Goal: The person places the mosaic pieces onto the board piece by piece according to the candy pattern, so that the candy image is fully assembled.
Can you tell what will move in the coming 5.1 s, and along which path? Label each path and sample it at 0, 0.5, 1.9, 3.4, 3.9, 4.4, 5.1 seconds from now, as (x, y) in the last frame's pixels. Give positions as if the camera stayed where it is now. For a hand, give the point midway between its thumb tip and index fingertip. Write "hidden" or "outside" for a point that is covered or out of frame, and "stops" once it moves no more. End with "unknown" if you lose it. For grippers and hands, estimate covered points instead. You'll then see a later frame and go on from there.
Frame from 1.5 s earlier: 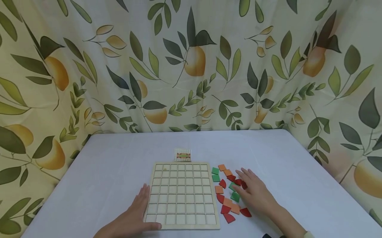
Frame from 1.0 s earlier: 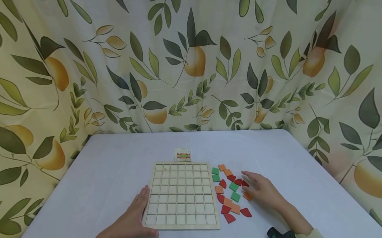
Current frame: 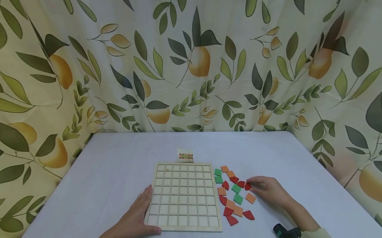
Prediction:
red quarter-circle mosaic piece: (248, 186) (250, 185) (234, 180) (213, 182) (210, 183) stops
right hand: (254, 185) (257, 184) (240, 180) (220, 182) (217, 182) stops

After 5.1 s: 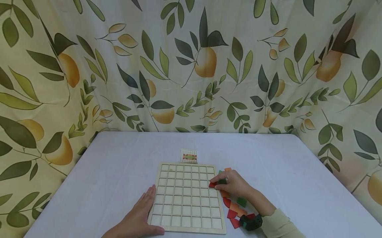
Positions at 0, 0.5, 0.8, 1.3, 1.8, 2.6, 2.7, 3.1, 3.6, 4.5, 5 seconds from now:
orange square mosaic piece: (228, 169) (228, 169) (228, 169) (228, 169) (228, 169) (228, 170) (228, 169) (228, 168) (228, 168) (227, 172) (224, 177)
right hand: (219, 185) (219, 185) (220, 184) (230, 182) (233, 175) (233, 170) (232, 169) (232, 168) (234, 167) (231, 170) (228, 177)

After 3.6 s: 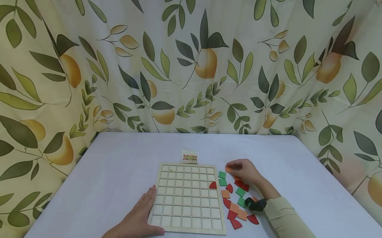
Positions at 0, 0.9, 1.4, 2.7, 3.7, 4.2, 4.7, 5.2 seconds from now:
orange square mosaic piece: (229, 169) (227, 173) (224, 178) (216, 193) stops
right hand: (234, 168) (232, 171) (229, 178) (221, 192) (219, 192) (218, 192) (229, 189) (239, 185)

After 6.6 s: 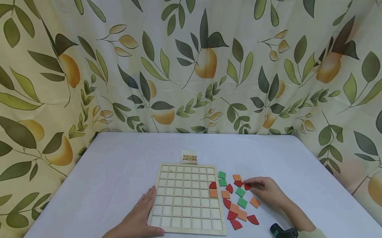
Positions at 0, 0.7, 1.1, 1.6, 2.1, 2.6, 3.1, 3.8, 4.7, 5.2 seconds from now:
red quarter-circle mosaic piece: (247, 186) (247, 185) (248, 185) (249, 184) (239, 185) (231, 193) (221, 202) (217, 204) (214, 201) (214, 201)
right hand: (252, 185) (251, 183) (251, 184) (252, 184) (244, 185) (234, 193) (225, 201) (221, 204) (220, 202) (219, 202)

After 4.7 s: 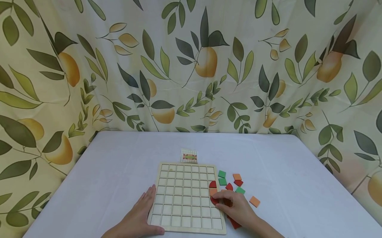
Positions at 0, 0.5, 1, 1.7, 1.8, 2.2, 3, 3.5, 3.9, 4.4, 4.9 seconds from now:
right hand: (220, 201) (219, 201) (219, 200) (234, 187) (236, 185) (245, 180) (244, 181) stops

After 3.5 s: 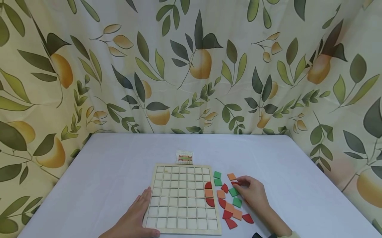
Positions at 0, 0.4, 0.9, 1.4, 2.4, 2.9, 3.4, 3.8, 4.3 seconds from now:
red quarter-circle mosaic piece: (235, 182) (237, 183) (237, 185) (237, 185) (233, 184) (222, 183) (212, 183) (207, 182) (201, 182)
right hand: (241, 183) (242, 183) (242, 182) (240, 184) (236, 183) (224, 182) (215, 182) (210, 181) (204, 181)

